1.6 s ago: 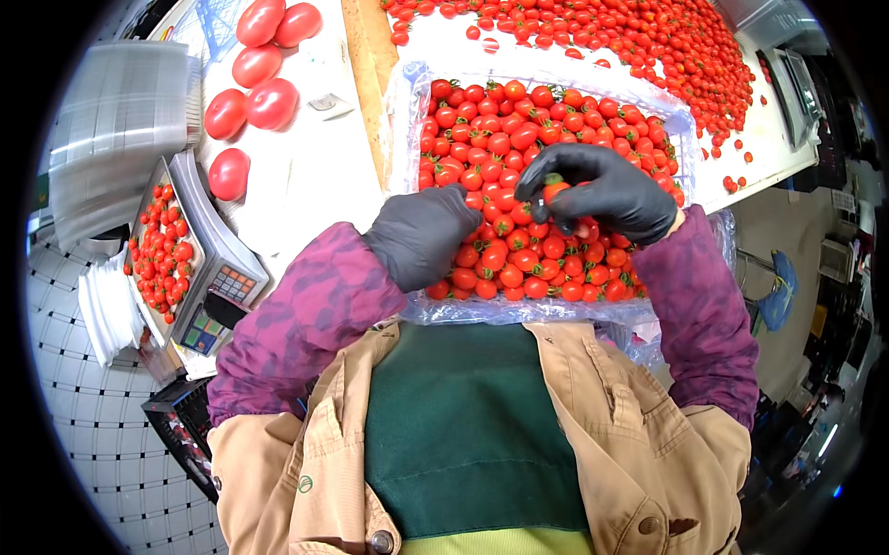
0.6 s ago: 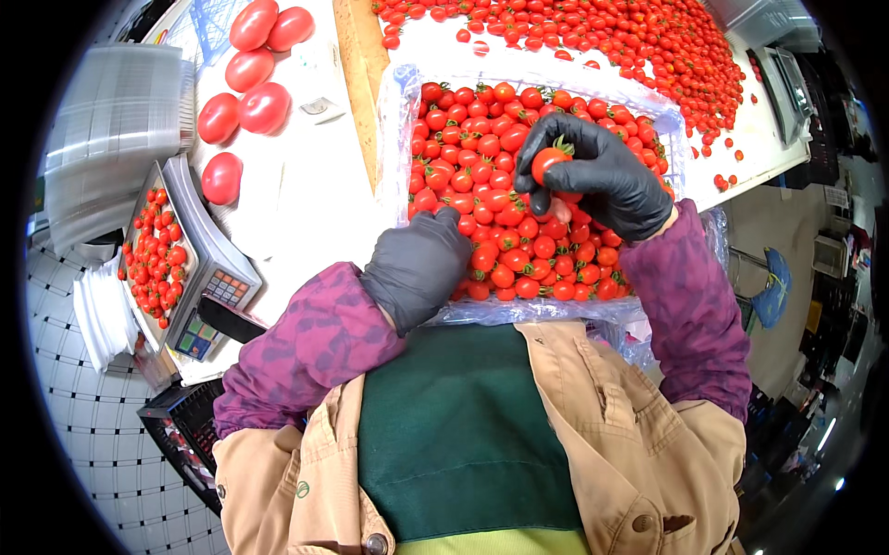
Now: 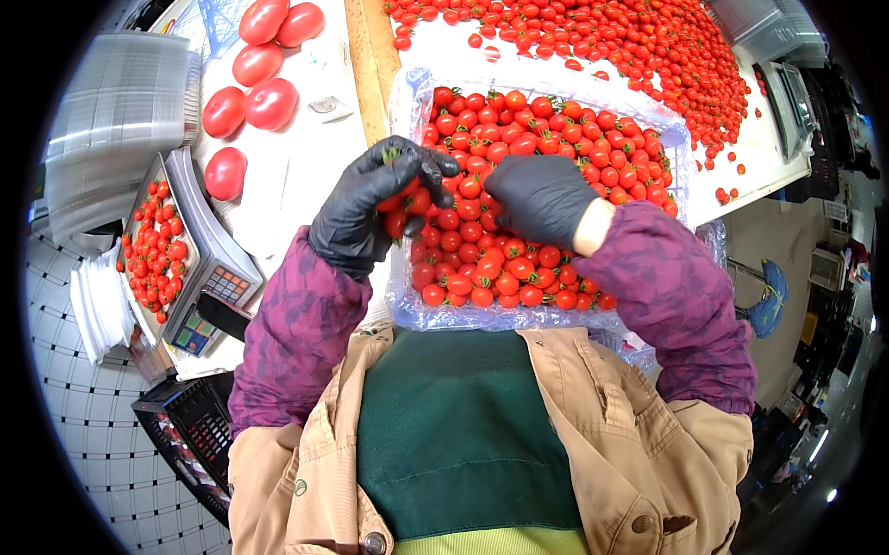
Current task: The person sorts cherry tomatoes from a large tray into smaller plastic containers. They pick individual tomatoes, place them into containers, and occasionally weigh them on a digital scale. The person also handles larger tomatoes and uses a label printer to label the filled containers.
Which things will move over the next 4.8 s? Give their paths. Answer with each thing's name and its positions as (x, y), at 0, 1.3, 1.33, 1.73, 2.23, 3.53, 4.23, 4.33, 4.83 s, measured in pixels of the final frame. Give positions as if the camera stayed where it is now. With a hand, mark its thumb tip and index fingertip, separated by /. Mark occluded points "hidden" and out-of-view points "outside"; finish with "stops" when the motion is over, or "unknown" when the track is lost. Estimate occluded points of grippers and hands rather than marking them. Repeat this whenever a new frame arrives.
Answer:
handful of cherry tomatoes: (403, 203) (181, 310) (173, 310) hidden hidden hidden hidden hidden hidden
left hand: (400, 159)/(424, 167) (157, 290)/(157, 283) (151, 293)/(150, 289) (147, 285)/(137, 280) (317, 226)/(322, 199) (481, 290)/(466, 265) (482, 259)/(496, 239) (477, 257)/(491, 233) (351, 189)/(404, 197)
right hand: (510, 204)/(511, 195) (166, 245)/(173, 235) (158, 247)/(166, 235) (158, 213)/(165, 200) (527, 224)/(515, 203) (537, 254)/(507, 238) (529, 269)/(528, 258) (521, 281)/(525, 265) (537, 273)/(521, 248)

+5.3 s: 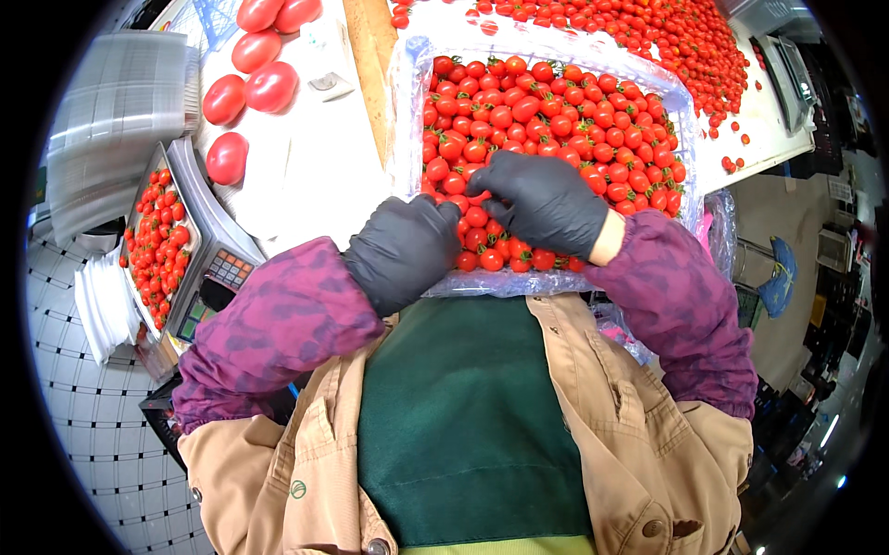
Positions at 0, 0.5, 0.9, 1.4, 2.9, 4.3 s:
handful of cherry tomatoes: (374, 197) (361, 207) (318, 199) (462, 224) (376, 186) (179, 279)
handful of cherry tomatoes: hidden hidden hidden (585, 191) hidden (208, 217)
left hand: (431, 238)/(430, 227) (379, 225)/(396, 189) (280, 181)/(330, 145) (488, 240)/(496, 218) (374, 164)/(401, 138) (152, 272)/(159, 257)
right hand: (496, 203)/(480, 192) (463, 193)/(454, 179) (448, 191)/(447, 178) (578, 168)/(563, 172) (502, 143)/(490, 138) (180, 200)/(188, 213)

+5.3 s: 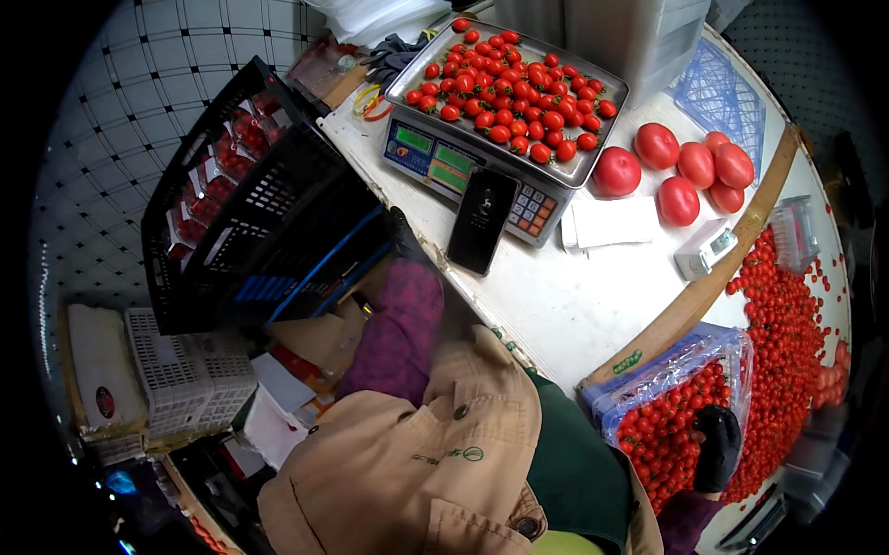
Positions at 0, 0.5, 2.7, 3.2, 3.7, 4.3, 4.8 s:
left hand: (383, 214)/(391, 207) (468, 382)/(465, 387) (362, 296)/(360, 292) (395, 296)/(395, 292) (418, 225)/(417, 219) stops
right hand: (718, 420)/(710, 412) (690, 417)/(689, 402) unknown

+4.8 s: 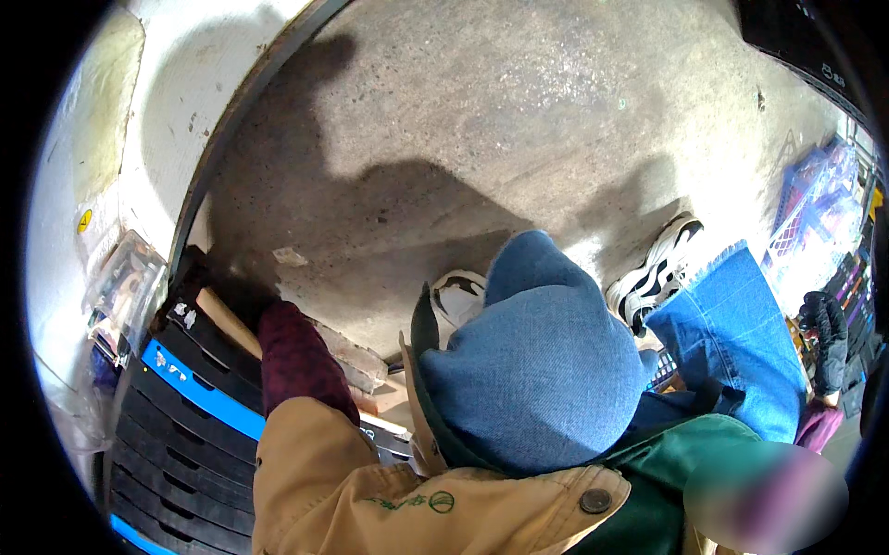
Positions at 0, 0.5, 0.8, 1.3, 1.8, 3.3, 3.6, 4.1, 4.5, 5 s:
left hand: (263, 256)/(255, 256) (253, 255)/(244, 256) (284, 224)/(308, 179) unknown
right hand: (821, 316)/(817, 294) (823, 335)/(824, 311) (795, 388)/(802, 346) unknown

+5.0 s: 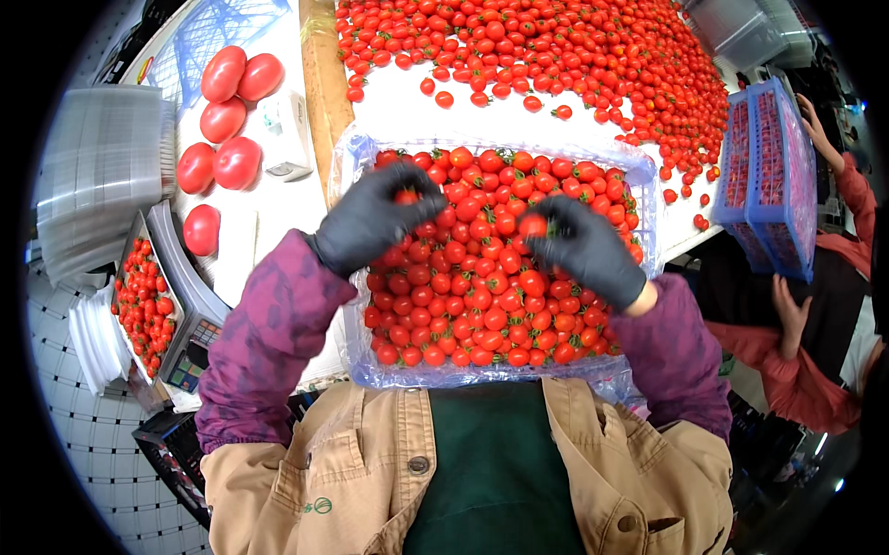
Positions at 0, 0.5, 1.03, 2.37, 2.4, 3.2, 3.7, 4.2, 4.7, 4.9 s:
handful of cherry tomatoes: (533, 226) (516, 194) (499, 163) (462, 179) (482, 172) (503, 210) (617, 140) (590, 179) (555, 224) (541, 265)
handful of cherry tomatoes: hidden hidden hidden hidden hidden (428, 245) (384, 266) (375, 255) (365, 244) (365, 250)
left hand: (439, 200)/(436, 188) (431, 169)/(429, 161) (430, 164)/(435, 151) (432, 230)/(415, 220) (432, 229)/(416, 220) (436, 253)/(435, 228) (394, 233)/(405, 229) (455, 257)/(448, 232) (396, 250)/(405, 233) (423, 258)/(411, 236)
right hand: (534, 237)/(530, 211) (499, 173)/(489, 155) (506, 173)/(496, 148) (469, 188)/(458, 167) (475, 187)/(463, 165) (468, 227)/(465, 216) (581, 130)/(581, 108) (480, 231)/(493, 210) (560, 217)/(531, 216) (527, 235)/(516, 236)

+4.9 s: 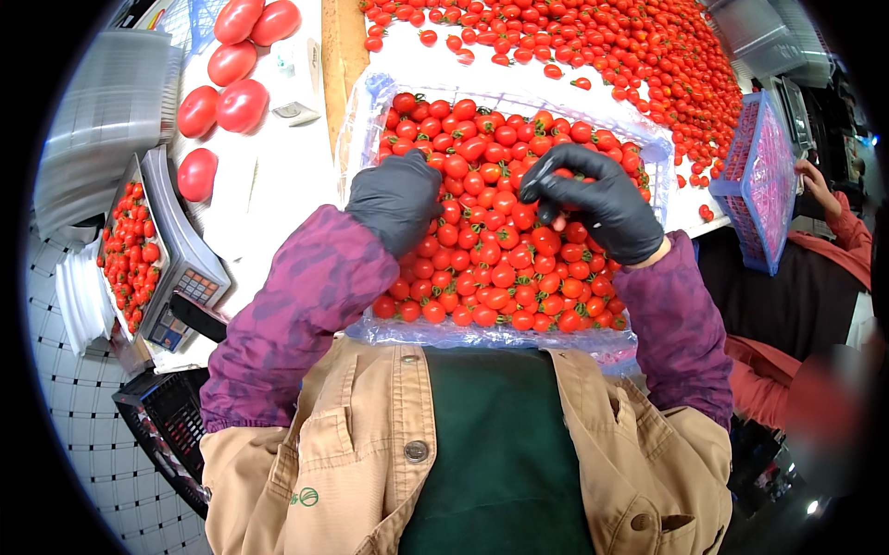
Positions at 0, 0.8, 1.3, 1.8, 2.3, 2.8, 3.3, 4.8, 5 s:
handful of cherry tomatoes: (561, 219) (554, 216) (561, 209) (472, 225) (468, 223) (461, 220) (408, 216) (490, 251) (493, 244)
handful of cherry tomatoes: (375, 188) (372, 210) (352, 226) (332, 241) (327, 244) (325, 233) (330, 246) (439, 262) (429, 267)
left hand: (431, 211)/(420, 187) (346, 193)/(380, 156) (415, 222)/(415, 216) (324, 253)/(346, 216) (305, 224)/(349, 205) (291, 214)/(334, 182) (312, 234)/(339, 195) (452, 265)/(445, 238) (438, 276)/(430, 245)
right hand: (551, 186)/(537, 188) (552, 227)/(541, 195) (582, 192)/(540, 195) (465, 231)/(463, 216) (463, 239)/(465, 222) (445, 229)/(430, 213) (413, 236)/(403, 209) (481, 235)/(455, 230) (474, 229)/(450, 218)

